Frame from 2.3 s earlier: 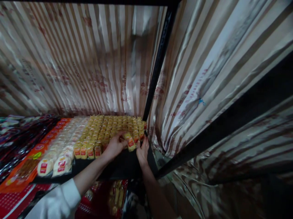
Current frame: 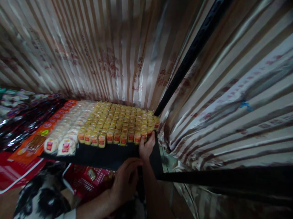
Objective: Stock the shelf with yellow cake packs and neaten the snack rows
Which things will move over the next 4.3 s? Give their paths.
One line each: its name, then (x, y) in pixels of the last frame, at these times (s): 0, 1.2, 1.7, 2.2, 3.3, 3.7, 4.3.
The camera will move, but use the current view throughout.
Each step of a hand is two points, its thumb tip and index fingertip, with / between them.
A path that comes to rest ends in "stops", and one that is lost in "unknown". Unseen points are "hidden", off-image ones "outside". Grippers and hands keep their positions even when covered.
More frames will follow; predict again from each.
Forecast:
yellow cake pack: hidden hidden hidden hidden (125, 163) (139, 156) (149, 125)

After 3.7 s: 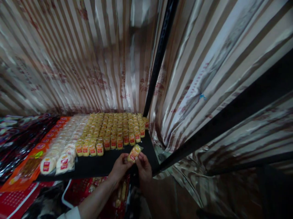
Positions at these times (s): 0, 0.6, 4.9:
yellow cake pack: (135, 154) (138, 125) hidden
left hand: (134, 161)/(130, 156) (139, 127)/(138, 121) (106, 183)/(109, 184)
right hand: (136, 157)/(136, 153) (144, 139)/(146, 133) (108, 187)/(108, 180)

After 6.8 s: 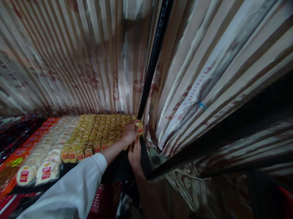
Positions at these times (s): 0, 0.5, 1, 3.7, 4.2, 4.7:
yellow cake pack: hidden hidden hidden hidden (89, 208) (110, 184)
left hand: (138, 127)/(140, 121) (142, 131)/(146, 129) (142, 131)/(145, 132) unknown

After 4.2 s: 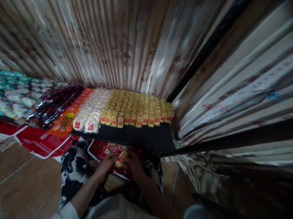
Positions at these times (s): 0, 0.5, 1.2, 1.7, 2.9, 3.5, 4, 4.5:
yellow cake pack: (121, 159) (139, 148) (171, 123) (173, 121) (170, 121) stops
left hand: (120, 157)/(121, 155) (140, 146)/(141, 140) (172, 123)/(174, 118) (173, 120)/(175, 118) (163, 136)/(169, 135) unknown
right hand: (123, 156)/(125, 152) (142, 148)/(141, 140) (167, 136)/(174, 129) (167, 130)/(172, 124) (167, 130)/(169, 124) (128, 152)/(126, 150) unknown

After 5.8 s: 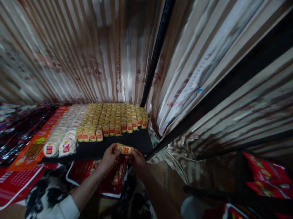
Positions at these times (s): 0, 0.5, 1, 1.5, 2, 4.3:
yellow cake pack: (125, 149) (137, 128) (140, 122) stops
left hand: (124, 148)/(121, 145) (137, 127)/(138, 121) (141, 122)/(142, 118) (140, 123)/(141, 118) (139, 132)/(139, 127) (141, 132)/(143, 125)
right hand: (132, 147)/(129, 149) (140, 141)/(140, 135) (143, 134)/(143, 127) (141, 134)/(141, 126) (140, 133)/(141, 126) (139, 133)/(139, 127)

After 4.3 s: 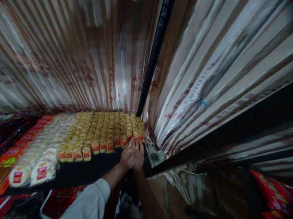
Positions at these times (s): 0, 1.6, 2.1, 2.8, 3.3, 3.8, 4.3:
yellow cake pack: hidden hidden hidden (83, 213) (96, 194) (126, 155) (130, 140)

